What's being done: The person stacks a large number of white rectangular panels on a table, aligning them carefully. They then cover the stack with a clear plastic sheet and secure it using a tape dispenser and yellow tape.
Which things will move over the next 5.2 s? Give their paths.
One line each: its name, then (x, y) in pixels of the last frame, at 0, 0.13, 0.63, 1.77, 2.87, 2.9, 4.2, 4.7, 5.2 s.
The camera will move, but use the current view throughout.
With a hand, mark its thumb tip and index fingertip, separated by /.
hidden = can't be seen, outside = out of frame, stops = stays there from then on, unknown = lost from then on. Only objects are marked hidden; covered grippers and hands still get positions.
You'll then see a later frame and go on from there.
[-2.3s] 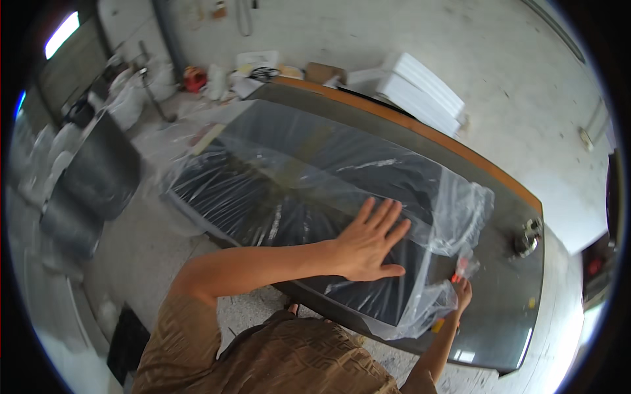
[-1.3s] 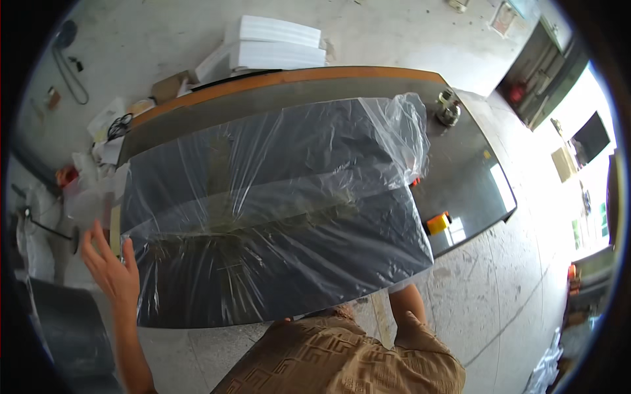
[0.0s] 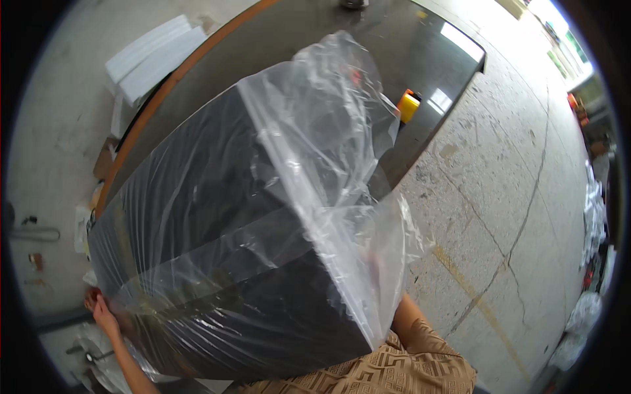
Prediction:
stack of dark panels with white edges: (242, 241) (233, 251) (201, 250) (99, 308) (97, 300) (94, 298) (113, 299) stops
clear plastic wrapping sheet: (296, 217) (283, 219) (185, 257) (95, 284) (86, 277) (83, 273) (110, 332) (117, 279) (124, 274)
left hand: (98, 300)/(101, 298) (103, 310)/(109, 304) (119, 306)/(136, 311) unknown
right hand: (390, 246)/(385, 244) (375, 254)/(371, 252) (352, 174)/(346, 169) outside unknown

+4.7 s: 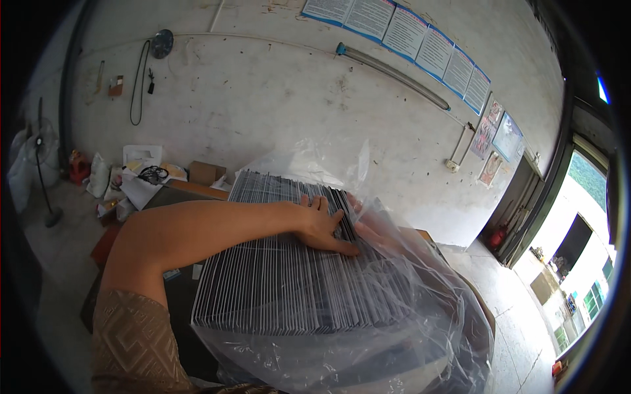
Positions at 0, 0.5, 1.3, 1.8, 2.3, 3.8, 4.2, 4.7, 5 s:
clear plastic wrapping sheet: (380, 286) (348, 284) (356, 325) (327, 320) (333, 264) (310, 255) (315, 258) (320, 268) (338, 283)
left hand: (348, 251)/(330, 210) (316, 258)/(304, 220) (357, 277)/(368, 247) (273, 361)/(332, 340) (291, 251)/(286, 251) (328, 138)/(328, 136) (330, 160)/(331, 161) (303, 238)/(314, 226) (304, 237)/(304, 201)
right hand: (346, 228)/(342, 198) (327, 220)/(318, 195) (305, 246)/(301, 210) (289, 232)/(290, 203) (454, 270)/(431, 227) (280, 208)/(295, 189) (322, 178)/(323, 184) (457, 262)/(456, 250) (404, 341)/(386, 335)

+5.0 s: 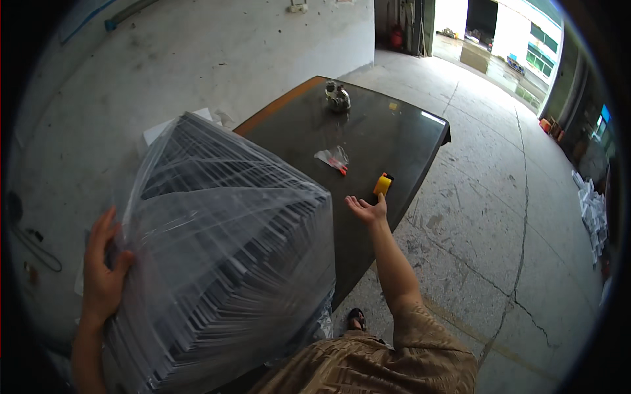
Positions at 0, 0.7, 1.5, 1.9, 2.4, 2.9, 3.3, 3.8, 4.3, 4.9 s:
clear plastic wrapping sheet: (212, 246) (198, 245) (178, 260) (183, 279) (195, 288) stops
blue and orange tape dispenser with yellow tape: (383, 184) (383, 175) (112, 132) (133, 180) (322, 361) (458, 274) (399, 182) (133, 127) (75, 200) (100, 230)
left hand: (131, 254)/(114, 213) (107, 260)/(107, 257) (144, 267)/(147, 241) (144, 261)/(130, 219) (142, 187)/(140, 163) (249, 285)/(208, 195) (173, 183)/(221, 204) (34, 207)/(56, 172) (68, 318)/(69, 313) (109, 334)/(95, 301)
right hand: (382, 191)/(360, 197) (398, 181)/(389, 175) (97, 88)/(109, 91) (113, 131)/(121, 144) outside/(308, 368) (537, 267)/(498, 251) (483, 154)/(440, 140) outside (69, 117)/(59, 154) (99, 175)/(99, 203)

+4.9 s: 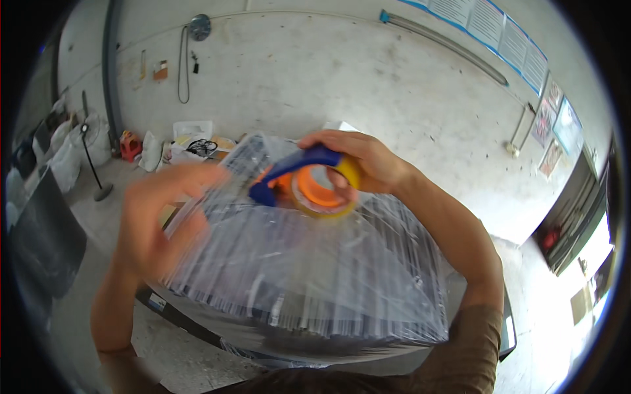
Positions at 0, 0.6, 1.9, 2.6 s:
blue and orange tape dispenser with yellow tape: (311, 181) (470, 238) (433, 339) hidden
left hand: (210, 230)/(229, 198) (405, 315)/(414, 273) (363, 148)/(344, 142) (251, 168)/(264, 149)
right hand: (329, 136)/(304, 148) (498, 210)/(480, 211) (399, 301)/(403, 292) (444, 212)/(414, 188)

